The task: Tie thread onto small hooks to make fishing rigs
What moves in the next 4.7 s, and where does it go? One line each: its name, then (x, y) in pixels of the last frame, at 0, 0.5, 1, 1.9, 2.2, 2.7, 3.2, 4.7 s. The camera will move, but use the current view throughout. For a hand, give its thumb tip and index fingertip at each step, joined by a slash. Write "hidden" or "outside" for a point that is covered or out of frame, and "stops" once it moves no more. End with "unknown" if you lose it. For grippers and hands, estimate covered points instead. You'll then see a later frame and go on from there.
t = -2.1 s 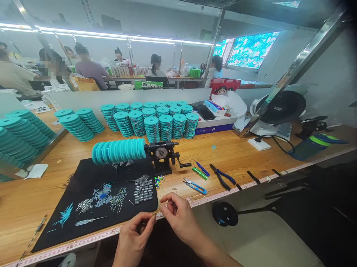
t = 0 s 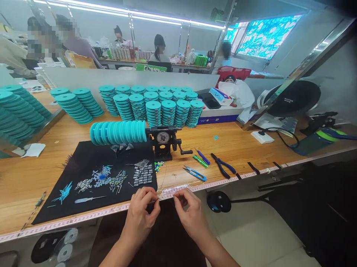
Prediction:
thin dark fishing thread rig with small beads: (161, 197) (165, 192) (166, 191) (166, 190) (166, 190) (160, 226) (153, 239) (148, 249)
left hand: (156, 201)/(157, 205) (159, 197)/(161, 200) (159, 197)/(161, 198) (160, 197)/(160, 199) (159, 198)/(160, 200) (157, 224)/(154, 237) (155, 239)/(151, 253) (148, 252)/(145, 266)
right hand: (176, 198)/(174, 201) (182, 192)/(179, 194) (184, 191)/(181, 192) (197, 187)/(196, 191) (196, 186)/(196, 190) (164, 227)/(163, 225) (157, 237)/(158, 243) (147, 256)/(148, 252)

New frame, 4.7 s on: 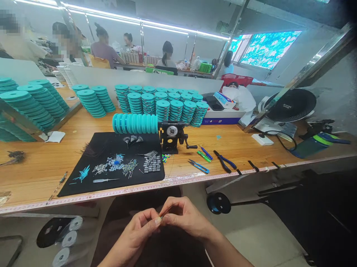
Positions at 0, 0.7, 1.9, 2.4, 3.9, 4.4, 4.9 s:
thin dark fishing thread rig with small beads: (161, 217) (161, 213) (167, 188) (165, 183) (167, 178) (166, 177) (164, 177)
left hand: (161, 219)/(158, 231) (163, 216)/(161, 225) (167, 188)/(167, 191) (164, 183)/(165, 186) (169, 183)/(167, 188) (166, 179)/(164, 188) (164, 175)/(161, 186)
right hand: (162, 220)/(162, 219) (162, 211)/(163, 215) (170, 201)/(167, 205) (178, 187)/(174, 183) (177, 167)/(172, 169) (177, 161)/(174, 158) (172, 172)/(170, 174)

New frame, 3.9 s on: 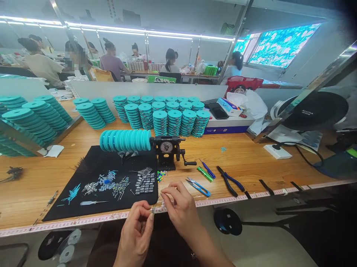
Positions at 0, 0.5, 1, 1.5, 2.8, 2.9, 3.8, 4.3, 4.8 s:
thin dark fishing thread rig with small beads: (155, 208) (154, 206) (152, 206) (147, 201) (152, 207) (152, 207) (155, 207) (154, 207) (158, 200)
left hand: (156, 214)/(154, 221) (153, 209)/(151, 219) (151, 206)/(147, 217) (147, 205)/(146, 211) (152, 208)/(151, 220) (154, 208)/(150, 222) (156, 207)/(149, 218) (151, 211)/(152, 218) (154, 211)/(159, 217)
right hand: (166, 194)/(161, 195) (167, 186)/(164, 182) (162, 198)/(160, 200) (155, 189)/(153, 187) (157, 199)/(155, 203) (157, 202)/(155, 204) (159, 208)/(158, 210) (160, 209)/(155, 210) (158, 195)/(157, 198)

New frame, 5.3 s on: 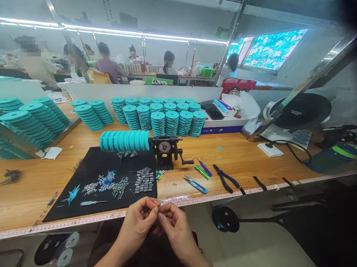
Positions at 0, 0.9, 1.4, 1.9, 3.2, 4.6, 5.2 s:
thin dark fishing thread rig with small beads: (159, 207) (162, 204) (160, 208) (155, 201) (159, 199) (163, 197) (160, 205)
left hand: (160, 206)/(156, 214) (158, 207)/(159, 213) (159, 208)/(157, 214) (152, 209)/(158, 214) (154, 210)/(161, 209) (158, 215)/(168, 214) (157, 207)/(158, 212)
right hand: (159, 214)/(158, 216) (169, 193)/(167, 196) (163, 222)/(160, 228) (158, 196)/(155, 200) (161, 197)/(158, 202) (159, 199)/(159, 201) (161, 221)/(160, 220)

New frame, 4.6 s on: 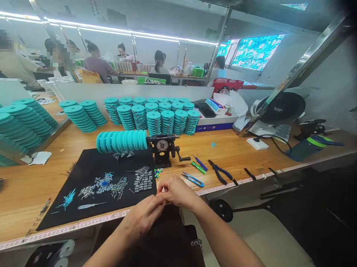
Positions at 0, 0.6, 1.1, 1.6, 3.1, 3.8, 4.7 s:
thin dark fishing thread rig with small beads: (163, 193) (161, 201) (160, 192) (161, 200) (157, 194) (159, 200) (156, 197)
left hand: (160, 209)/(169, 208) (159, 202)/(160, 207) (156, 205)/(164, 205) (158, 202)/(159, 207) (153, 203)/(161, 201) (157, 201)/(158, 206) (153, 200)/(153, 206)
right hand: (159, 195)/(159, 197) (163, 214)/(162, 214) (156, 191)/(158, 194) (163, 210)/(164, 209) (159, 192)/(157, 196) (160, 211)/(158, 210) (167, 196)/(167, 199)

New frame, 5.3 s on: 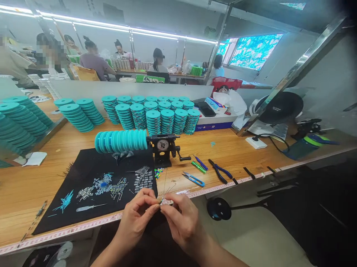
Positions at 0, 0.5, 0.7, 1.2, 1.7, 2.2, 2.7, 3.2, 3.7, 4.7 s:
thin dark fishing thread rig with small beads: (160, 202) (158, 194) (161, 202) (159, 204) (159, 203) (156, 201) (159, 202) (160, 199) (160, 200) (157, 201)
left hand: (158, 204)/(159, 208) (155, 205)/(163, 204) (157, 203)/(159, 208) (159, 205)/(155, 216) (158, 205)/(157, 215) (156, 203)/(155, 213) (160, 202)/(163, 203) (160, 201)/(163, 203) (163, 200)/(167, 199) (156, 203)/(156, 210)
right hand: (168, 209)/(160, 208) (155, 193)/(155, 195) (163, 183)/(162, 188) (159, 216)/(160, 216) (160, 215)/(161, 220) (161, 211)/(161, 215) (161, 209)/(162, 207) (162, 202)/(164, 202) (161, 206)/(162, 208) (161, 223)/(167, 213)

